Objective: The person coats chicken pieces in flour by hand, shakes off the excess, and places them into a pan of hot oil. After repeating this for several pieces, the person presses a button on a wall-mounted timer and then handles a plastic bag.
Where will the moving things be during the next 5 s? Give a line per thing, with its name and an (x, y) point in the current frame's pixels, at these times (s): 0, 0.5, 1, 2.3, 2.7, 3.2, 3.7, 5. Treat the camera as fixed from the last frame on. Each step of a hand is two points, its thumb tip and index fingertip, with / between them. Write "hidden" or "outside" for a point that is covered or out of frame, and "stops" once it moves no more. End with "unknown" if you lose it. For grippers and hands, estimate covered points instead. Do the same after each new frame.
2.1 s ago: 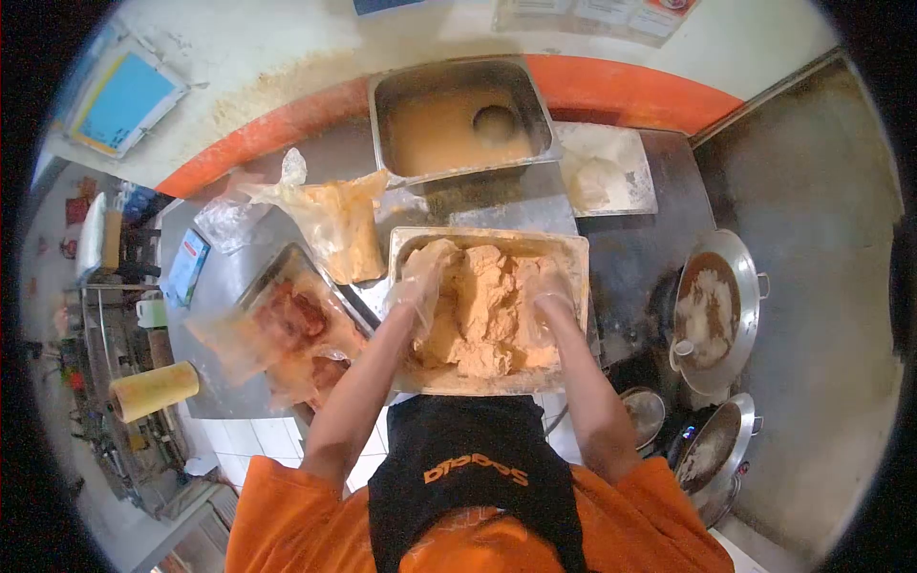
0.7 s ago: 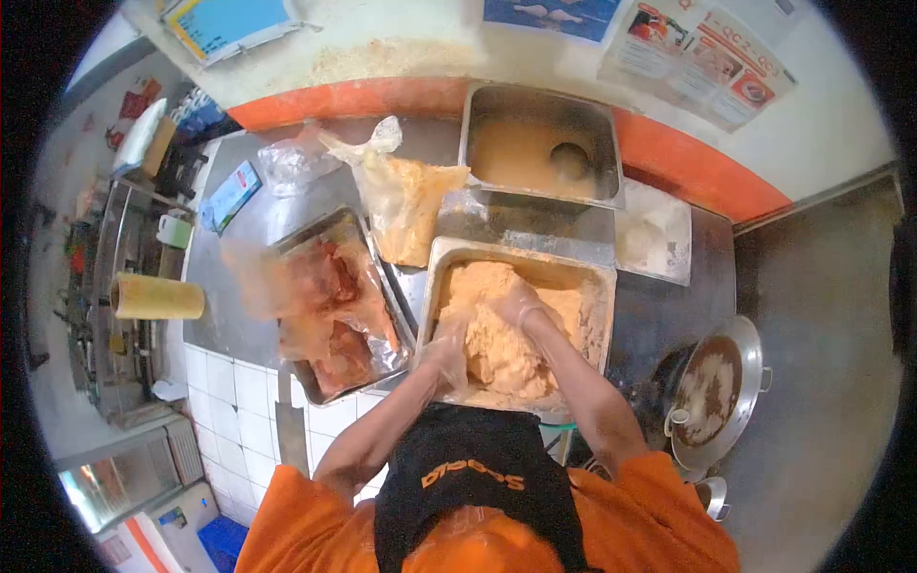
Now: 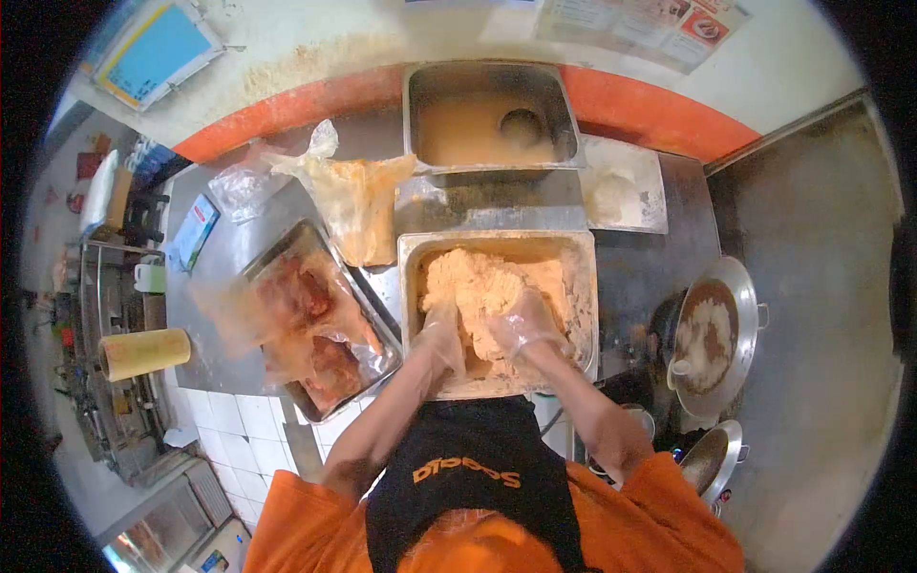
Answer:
long-handled mesh strainer: (638, 424) (638, 424) (638, 424) (638, 424) (638, 424) (633, 453) (746, 400) (712, 311)
left hand: (460, 305)/(461, 304) (461, 273)/(482, 280) (455, 311)/(462, 306) (458, 288)/(477, 277) (512, 400)/(530, 381) (548, 405)/(564, 382) (499, 371)/(508, 347) (499, 378)/(506, 356)
right hand: (488, 326)/(509, 307) (485, 302)/(495, 285) (523, 309)/(529, 309) (650, 386)/(639, 369) (575, 492)/(570, 495) (576, 513)/(576, 508) (688, 473)/(691, 467) (696, 395)/(689, 395)

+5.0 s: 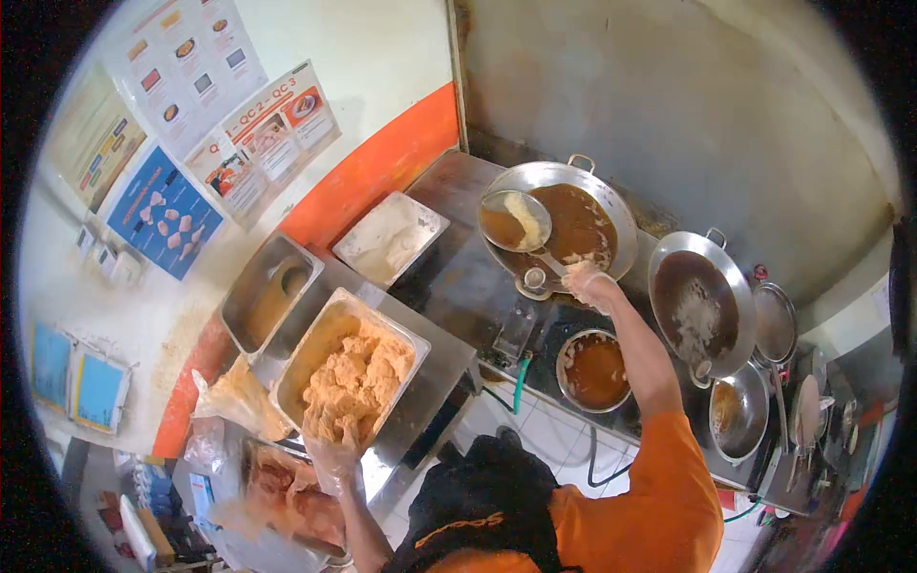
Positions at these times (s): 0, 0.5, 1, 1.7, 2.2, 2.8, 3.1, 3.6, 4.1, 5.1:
long-handled mesh strainer: (514, 221) (529, 219) (623, 295) (623, 358) (599, 370) (565, 353) stops
floured chicken piece: hidden hidden hidden hidden hidden (305, 375) (286, 383) (276, 361) (305, 333) (535, 234)
left hand: (349, 420)/(328, 403) (352, 420)/(328, 402) (353, 412)/(327, 395) (312, 409)/(286, 392) (290, 398)/(285, 385) (307, 376)/(304, 376) (287, 384)/(283, 377) (265, 373)/(273, 359) (293, 380)/(285, 363) (318, 391)/(310, 371)
right hand: (566, 276)/(565, 283) (579, 278)/(581, 288) (641, 400)/(642, 402) (628, 463)/(627, 460) (604, 447)/(612, 437) (319, 356)/(323, 349) (328, 347)/(326, 339) (307, 356)/(296, 340) (301, 339)/(298, 330) (528, 223)/(537, 221)

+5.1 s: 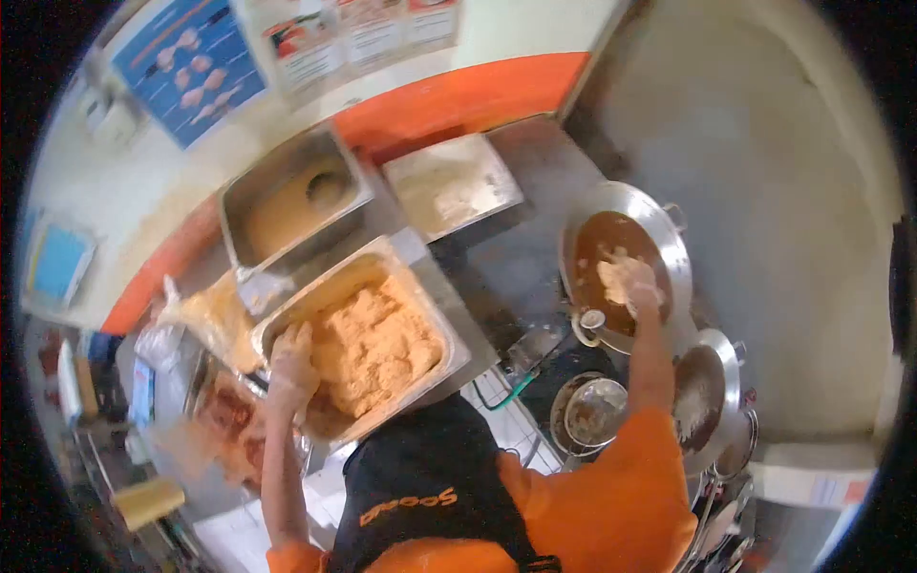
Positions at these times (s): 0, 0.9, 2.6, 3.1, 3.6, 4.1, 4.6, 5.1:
floured chicken piece: hidden (364, 302) (603, 254) hidden hidden hidden hidden hidden
floured chicken piece: hidden hidden hidden (371, 338) (370, 324) (336, 332) (325, 340) (521, 286)
left hand: (316, 353)/(312, 324) (273, 351)/(270, 339) (311, 364)/(309, 358) (294, 368)/(294, 356) (280, 343)/(276, 332) (275, 346)/(270, 331) (323, 358)/(309, 329) (312, 361)/(303, 325)
right hand: (618, 265)/(625, 266) (366, 317)/(366, 294) (602, 228)/(610, 220) (384, 340)/(380, 333) (384, 333)/(387, 318) (330, 345)/(321, 299) (328, 348)/(322, 331) (535, 280)/(537, 259)

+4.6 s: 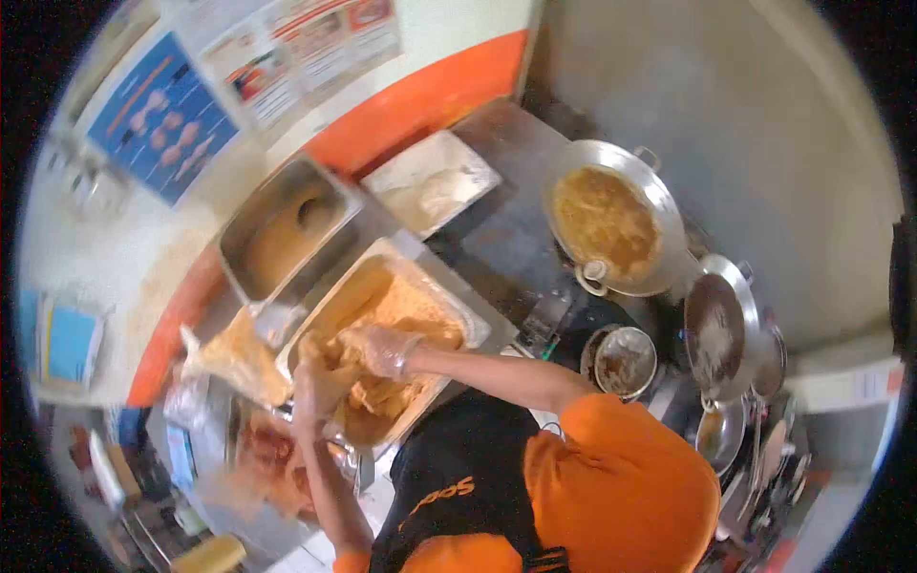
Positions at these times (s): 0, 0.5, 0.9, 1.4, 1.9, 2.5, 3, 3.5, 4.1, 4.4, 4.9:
floured chicken piece: (348, 348) (517, 245) (625, 246) hidden hidden hidden hidden hidden hidden hidden hidden
floured chicken piece: hidden hidden hidden hidden (366, 329) (359, 326) (548, 220) (652, 220) hidden hidden hidden
floured chicken piece: hidden hidden hidden hidden (301, 364) (298, 361) (381, 275) (597, 188) hidden hidden hidden
left hand: (351, 361)/(331, 339) (341, 367)/(325, 336) (369, 382)/(362, 340) (350, 386)/(342, 378) (312, 369)/(300, 347) (302, 363)/(299, 355) (406, 271)/(398, 252) (608, 184)/(593, 186) (478, 245)/(478, 234) (366, 387)/(361, 381) (370, 397)/(364, 389)
right hand: (353, 355)/(344, 341) (528, 236)/(525, 218) (622, 240)/(618, 230) (419, 317)/(412, 308) (368, 338)/(370, 329) (353, 328)/(347, 315) (544, 218)/(544, 210) (649, 214)/(650, 212) (505, 269)/(489, 257) (400, 335)/(395, 316) (366, 342)/(372, 312)

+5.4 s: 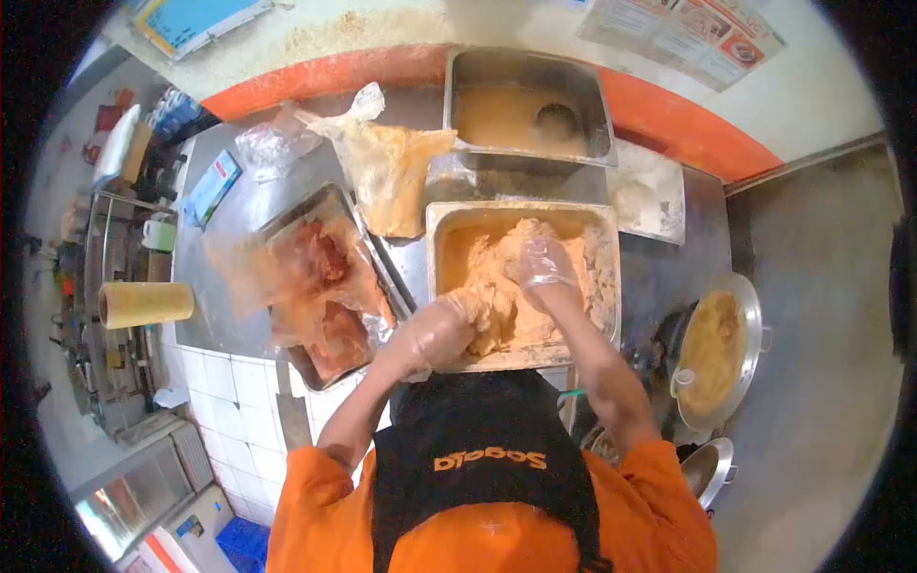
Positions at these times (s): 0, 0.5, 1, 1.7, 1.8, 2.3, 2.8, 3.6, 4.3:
floured chicken piece: (527, 241) (505, 261) (513, 252) (538, 279) (593, 278) (716, 383) (760, 411) hidden hidden
floured chicken piece: (476, 307) (447, 282) (455, 267) (507, 259) (520, 251) (766, 355) (746, 338) hidden hidden
left hand: (471, 336)/(474, 325) (439, 295)/(437, 287) (455, 278)/(456, 263) (486, 266)/(491, 247) (518, 268)/(527, 251) (771, 359)/(770, 349) (749, 349)/(749, 342) (495, 311)/(494, 300) (466, 324)/(461, 318)
right hand: (519, 253)/(525, 247) (529, 263)/(537, 253) (542, 249)/(538, 233) (550, 281)/(562, 278) (592, 286)/(602, 267) (719, 385)/(721, 380) (752, 413)/(749, 408) (549, 285)/(541, 266) (504, 266)/(516, 247)

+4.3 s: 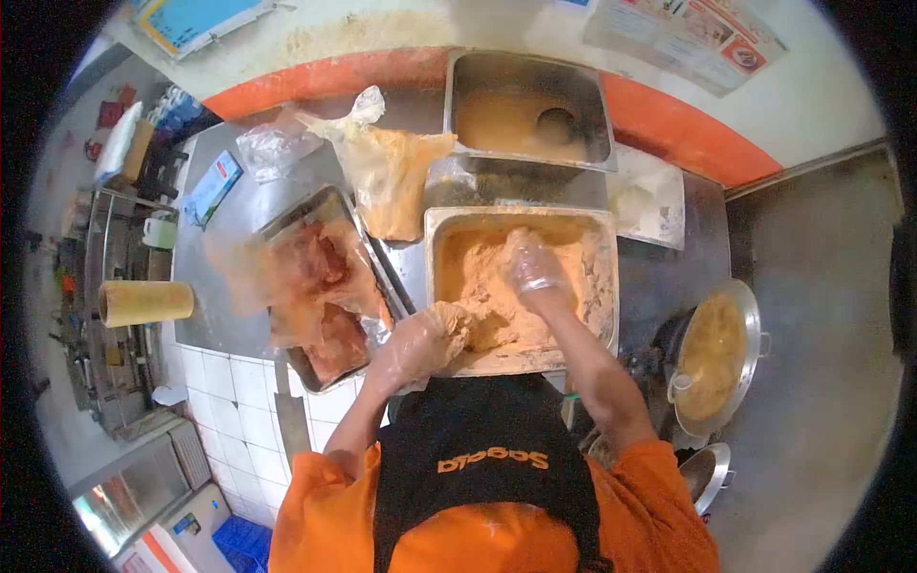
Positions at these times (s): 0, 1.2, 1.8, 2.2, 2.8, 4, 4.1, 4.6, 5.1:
floured chicken piece: hidden hidden hidden (536, 264) (536, 264) (536, 264) (535, 267) (527, 275) (634, 303)
floured chicken piece: hidden hidden (478, 279) (495, 267) (489, 261) (490, 265) (488, 269) (498, 270) (550, 300)
left hand: (463, 329)/(458, 322) (397, 311)/(401, 281) (407, 303)/(410, 278) (488, 298)/(496, 292) (464, 286)/(461, 253) (464, 274)/(470, 253) (462, 294)/(467, 288) (479, 306)/(489, 284) (556, 317)/(555, 305)
right hand: (502, 271)/(515, 252) (504, 262)/(521, 246) (503, 285)/(507, 266) (524, 289)/(542, 276) (517, 311)/(522, 302) (497, 327)/(500, 311) (528, 288)/(532, 274) (505, 274)/(514, 271) (629, 299)/(628, 292)

